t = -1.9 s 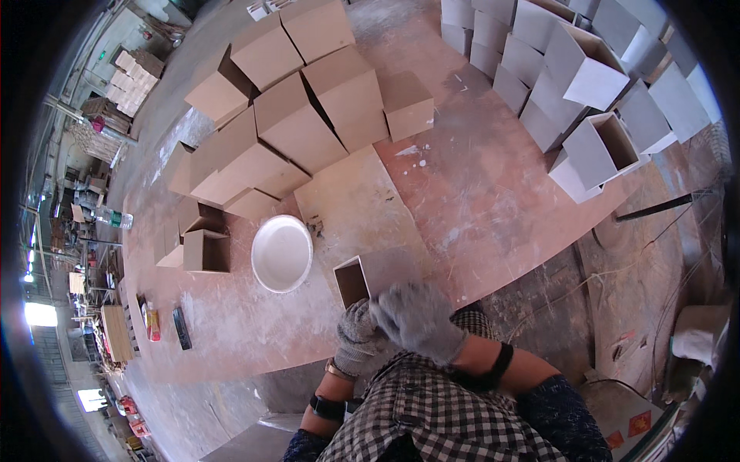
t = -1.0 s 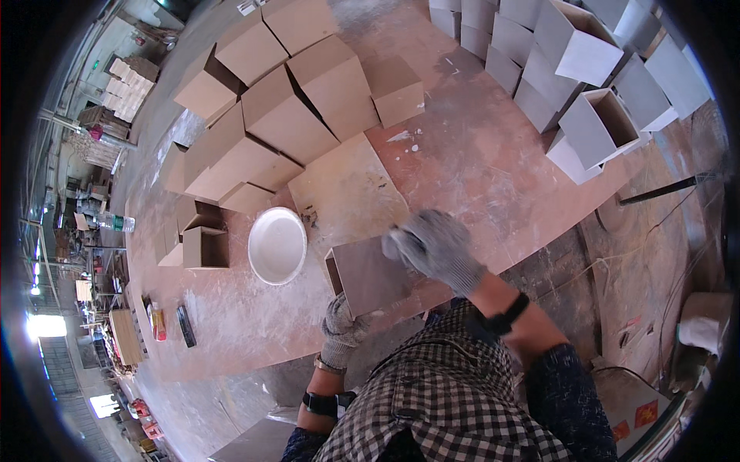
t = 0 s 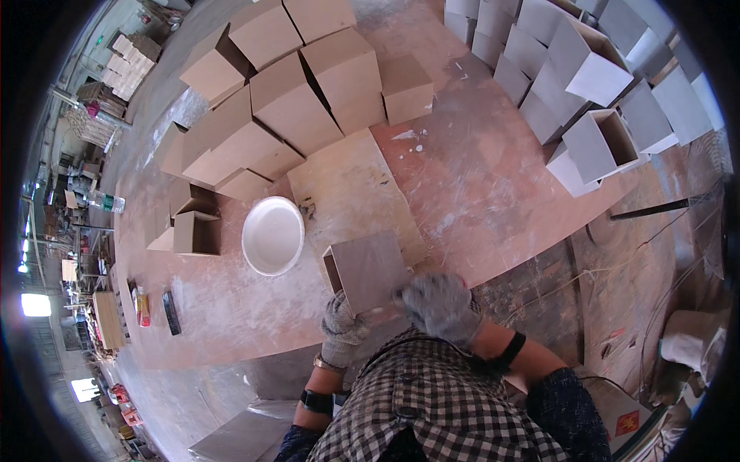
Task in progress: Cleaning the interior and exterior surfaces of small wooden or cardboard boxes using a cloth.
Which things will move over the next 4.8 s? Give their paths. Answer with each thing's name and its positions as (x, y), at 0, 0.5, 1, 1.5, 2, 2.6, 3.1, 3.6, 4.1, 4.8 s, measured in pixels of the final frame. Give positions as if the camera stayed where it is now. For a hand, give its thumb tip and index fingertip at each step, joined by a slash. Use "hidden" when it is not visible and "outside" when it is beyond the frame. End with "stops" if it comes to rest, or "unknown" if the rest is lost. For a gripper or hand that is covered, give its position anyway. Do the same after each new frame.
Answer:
white-coated open box: (365, 271) (370, 271) (337, 252) (288, 289) (282, 278) (324, 235) (385, 182) (574, 129) (630, 129) (633, 114)
small grey scraper with pink handle: (400, 297) (368, 229) (445, 280) (415, 269) (361, 252) (351, 342) (506, 252) (591, 238) (596, 247) (595, 243)
left hand: (378, 306)/(370, 295) (384, 309)/(375, 289) (349, 293)/(339, 282) (259, 324)/(266, 284) (322, 328)/(306, 307) (346, 298)/(337, 271) (399, 271)/(382, 234) (555, 207)/(565, 179) (623, 177)/(632, 168) (649, 164)/(648, 147)
right hand: (404, 303)/(408, 294) (369, 236)/(380, 232) (445, 291)/(451, 289) (425, 260)/(434, 266) (369, 239)/(379, 239) (363, 337)/(368, 336) (519, 253)/(522, 261) (599, 240)/(595, 243) (604, 246)/(601, 250) (602, 243)/(600, 246)

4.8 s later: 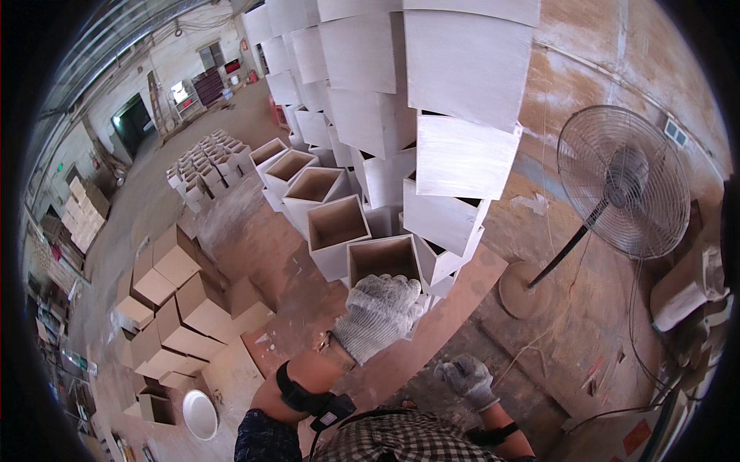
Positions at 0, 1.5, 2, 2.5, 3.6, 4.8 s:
white-coated open box: (385, 271) (358, 292) (397, 284) (390, 283) stops
small grey scraper with pink handle: (443, 370) hidden hidden hidden (315, 383) hidden
left hand: (419, 307)/(412, 291) (287, 384)/(280, 368) (373, 307)/(380, 284) (371, 318)/(374, 294) (203, 454)/(196, 451) (282, 314)/(272, 305)
right hand: (450, 367)/(451, 369) (375, 423)/(385, 412) (435, 416)/(443, 415) (429, 412)/(437, 409) (310, 368)/(303, 366) (394, 389)/(385, 401)

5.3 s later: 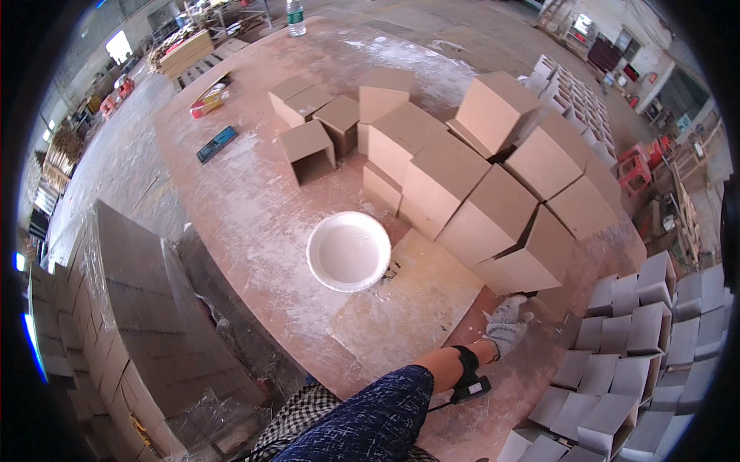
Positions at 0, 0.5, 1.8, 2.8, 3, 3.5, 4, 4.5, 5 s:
small brown open box: (546, 307) (551, 308) (319, 348) (325, 344) (323, 346) (325, 342) (333, 352) (330, 348) (323, 346)
small grey scraper with pink handle: hidden outside (377, 354) (378, 326) (376, 344) (356, 318) (398, 331) (344, 352) (372, 331)
left hand: (528, 315)/(522, 299) (531, 324)/(526, 313) (323, 333)/(342, 330) (306, 338)/(325, 329) (307, 338)/(324, 329) (308, 334)/(328, 326) (329, 340)/(344, 334) (324, 332)/(339, 330) (320, 331)/(338, 329)
right hand: outside/(470, 458) outside (372, 363)/(379, 354) (370, 329)/(379, 332) (374, 343)/(383, 346) (356, 319)/(365, 321) (389, 331)/(397, 336) (344, 355)/(344, 347) (372, 340)/(377, 332)

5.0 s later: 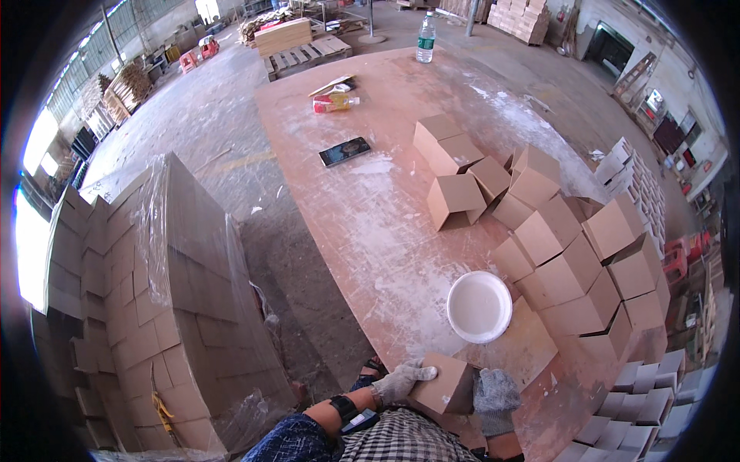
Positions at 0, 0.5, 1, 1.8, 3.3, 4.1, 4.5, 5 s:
small grey scraper with pink handle: (478, 375) (474, 408) (473, 385) (457, 391) (478, 377) (483, 384) (470, 410) (446, 405)
left hand: (434, 369)/(442, 367) (438, 369)/(444, 368) (430, 369)/(439, 367) (421, 369)/(427, 361) (426, 372)/(432, 366) (441, 377)/(446, 370) (439, 375)/(443, 367) (427, 368)/(432, 363)
right hand: (476, 383)/(482, 377) (476, 416)/(481, 410) (465, 395)/(472, 393) (457, 395)/(461, 392) (471, 389)/(479, 379) (481, 390)/(484, 387) (469, 415)/(472, 414) (444, 411)/(438, 408)

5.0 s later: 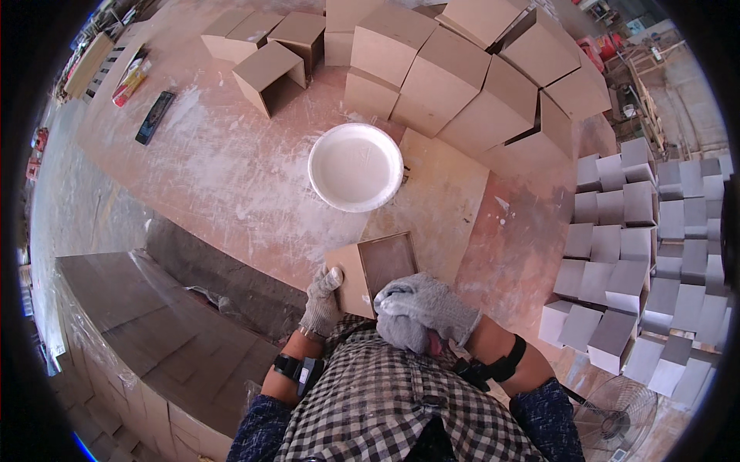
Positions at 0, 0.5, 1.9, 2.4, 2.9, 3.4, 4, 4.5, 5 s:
small grey scraper with pink handle: (387, 299) (386, 302) (379, 291) (382, 246) (415, 254) (376, 291) (384, 254) (355, 275) (370, 247)
left hand: (338, 272)/(348, 258) (331, 270)/(340, 258) (345, 259)/(355, 253) (340, 246)/(351, 246) (341, 246)/(354, 250) (328, 243)/(337, 249) (326, 240)/(335, 253) (322, 245)/(336, 256) (322, 244)/(330, 260)
right hand: (388, 309)/(382, 306) (393, 316)/(393, 308) (386, 296)/(379, 288) (389, 262)/(388, 248) (419, 264)/(422, 254) (385, 300)/(379, 288) (390, 263)/(385, 248) (363, 288)/(363, 272) (376, 256)/(385, 251)

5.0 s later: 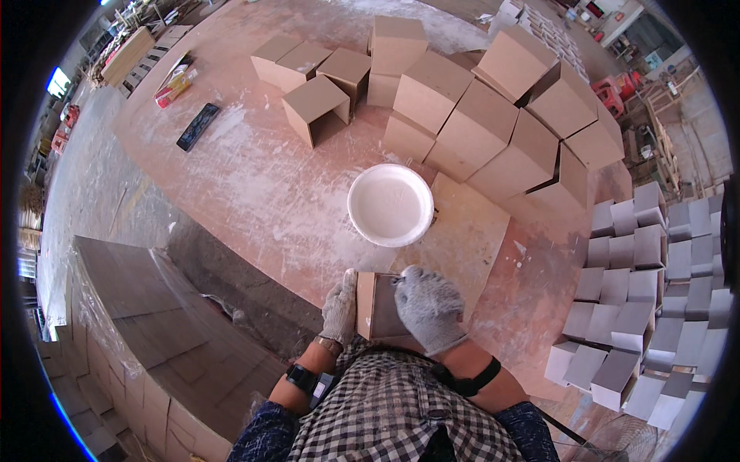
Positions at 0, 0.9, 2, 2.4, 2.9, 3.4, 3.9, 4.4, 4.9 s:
small brown open box: (385, 306) (388, 307) (391, 306) (397, 306) (399, 303) (398, 306) (404, 305) stops
small grey scraper with pink handle: (398, 280) (379, 314) (422, 289) (424, 325) (438, 285) (459, 309) (430, 274) (431, 277) (445, 284)
left hand: (351, 272)/(356, 287) (347, 275)/(358, 286) (350, 269)/(359, 285) (356, 266)/(362, 284) (360, 267)/(362, 279) (357, 270)/(360, 283) (376, 273)/(374, 278) (388, 271)/(384, 277) (386, 266)/(382, 274)
right hand: (402, 288)/(411, 284) (379, 318)/(378, 315) (425, 299)/(430, 290) (432, 331)/(432, 325) (442, 287)/(449, 283) (461, 312)/(464, 304) (429, 275)/(430, 271) (429, 288)/(435, 282) (443, 286)/(449, 286)

